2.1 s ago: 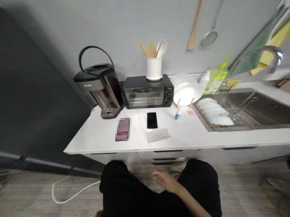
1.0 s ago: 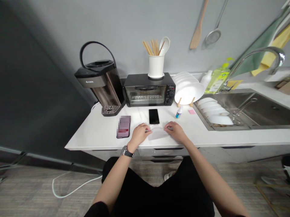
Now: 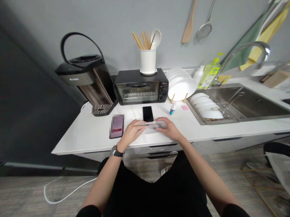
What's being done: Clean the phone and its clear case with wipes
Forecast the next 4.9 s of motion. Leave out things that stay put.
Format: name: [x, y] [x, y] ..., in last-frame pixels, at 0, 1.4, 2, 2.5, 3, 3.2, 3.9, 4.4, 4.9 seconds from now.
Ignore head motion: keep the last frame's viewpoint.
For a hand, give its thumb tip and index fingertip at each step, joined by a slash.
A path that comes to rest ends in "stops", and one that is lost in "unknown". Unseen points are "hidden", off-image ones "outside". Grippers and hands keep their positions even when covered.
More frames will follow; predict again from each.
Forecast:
small white and blue spray bottle: [173, 109] [173, 109] [173, 109] [173, 109] [173, 109] [173, 109] [162, 166] [178, 148] [161, 129]
left hand: [146, 128]/[148, 128] [147, 137]/[148, 125] [143, 139]/[145, 126] [148, 140]/[148, 126] [125, 134]/[110, 124] [124, 133]/[110, 125] [146, 155]/[147, 158] [137, 130]/[138, 135] [139, 128]/[139, 130]
right hand: [156, 128]/[156, 122] [153, 135]/[151, 123] [152, 134]/[151, 122] [150, 128]/[150, 120] [173, 113]/[175, 110] [169, 109]/[173, 106] [164, 165]/[165, 162] [178, 137]/[172, 143] [157, 131]/[153, 123]

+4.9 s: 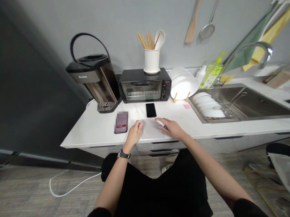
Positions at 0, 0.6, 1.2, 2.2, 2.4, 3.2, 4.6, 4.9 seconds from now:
small white and blue spray bottle: [164, 125] [157, 123] [157, 124] [176, 129] [188, 110] stops
left hand: [142, 124]/[143, 126] [142, 123]/[143, 126] [142, 123]/[142, 126] [168, 138]/[165, 128] [154, 132]/[154, 127] [151, 114]/[147, 107] [152, 112]/[152, 100] [153, 112]/[148, 97]
right hand: [160, 127]/[155, 119] [157, 125]/[153, 120] [159, 126]/[153, 122] [173, 131]/[171, 124] [184, 113]/[190, 103] [186, 120]/[183, 119] [160, 100]/[155, 105] [158, 103]/[154, 101]

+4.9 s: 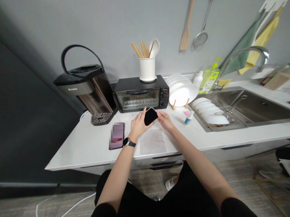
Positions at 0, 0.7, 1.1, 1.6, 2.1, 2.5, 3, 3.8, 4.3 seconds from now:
black smartphone: [150, 116] [152, 116] [150, 116] [150, 116] [153, 116] [150, 116] [139, 111] [154, 121] [150, 122]
clear phone case: [150, 116] [152, 116] [151, 116] [150, 116] [153, 116] [150, 116] [156, 114] [163, 113] [162, 122]
left hand: [152, 123]/[146, 107] [153, 123]/[146, 106] [151, 123]/[144, 105] [151, 122]/[147, 107] [153, 122]/[148, 107] [153, 121]/[147, 108] [143, 112]/[134, 97] [155, 126]/[156, 117] [150, 114]/[151, 108]
right hand: [157, 113]/[153, 111] [158, 112]/[154, 110] [157, 114]/[153, 110] [157, 112]/[153, 115] [161, 111]/[156, 113] [155, 112]/[155, 116] [166, 106]/[163, 112] [168, 106]/[165, 111] [166, 110]/[163, 115]

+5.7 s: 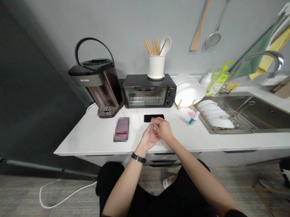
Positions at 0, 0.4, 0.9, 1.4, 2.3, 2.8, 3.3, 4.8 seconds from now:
light gray cleaning wipe: [155, 128] [156, 139] [156, 126] [154, 139] [158, 130] [159, 135] [158, 125] [159, 144]
left hand: [152, 124]/[158, 122] [149, 122]/[152, 119] [152, 124]/[157, 121] [151, 122]/[155, 120] [153, 124]/[158, 120] [152, 123]/[155, 119] [153, 124]/[158, 121] [151, 123]/[154, 120]
right hand: [154, 123]/[149, 122] [157, 141]/[153, 142] [157, 122]/[154, 120] [154, 142]/[150, 142] [155, 128]/[152, 126] [160, 136]/[158, 136] [155, 123]/[153, 123] [156, 144]/[154, 145]

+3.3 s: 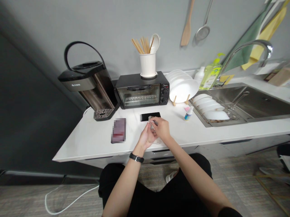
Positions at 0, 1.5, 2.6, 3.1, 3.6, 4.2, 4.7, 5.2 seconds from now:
light gray cleaning wipe: [154, 124] [156, 142] [156, 143] [155, 124] [154, 137] [155, 123] [155, 139] [157, 128]
right hand: [151, 121]/[149, 122] [153, 142]/[151, 143] [152, 142]/[150, 143] [156, 122]/[154, 122] [151, 136]/[148, 137] [155, 120]/[153, 120] [151, 138]/[149, 139] [157, 126]/[155, 126]

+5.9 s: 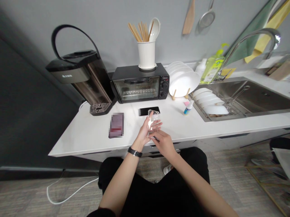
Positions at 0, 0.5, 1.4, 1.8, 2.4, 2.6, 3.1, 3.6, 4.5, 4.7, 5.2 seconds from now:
light gray cleaning wipe: [154, 137] [157, 119] [154, 130] [153, 118] [155, 131] [154, 123] [151, 132] [154, 117] [154, 118] [150, 115] [156, 128]
right hand: [151, 136]/[148, 138] [157, 116]/[155, 117] [155, 131]/[154, 132] [154, 114]/[151, 114] [156, 132]/[154, 133] [157, 121]/[154, 121] [149, 131]/[147, 131] [155, 116]/[153, 115] [156, 117]/[154, 117] [152, 114]/[148, 114] [158, 129]/[155, 129]

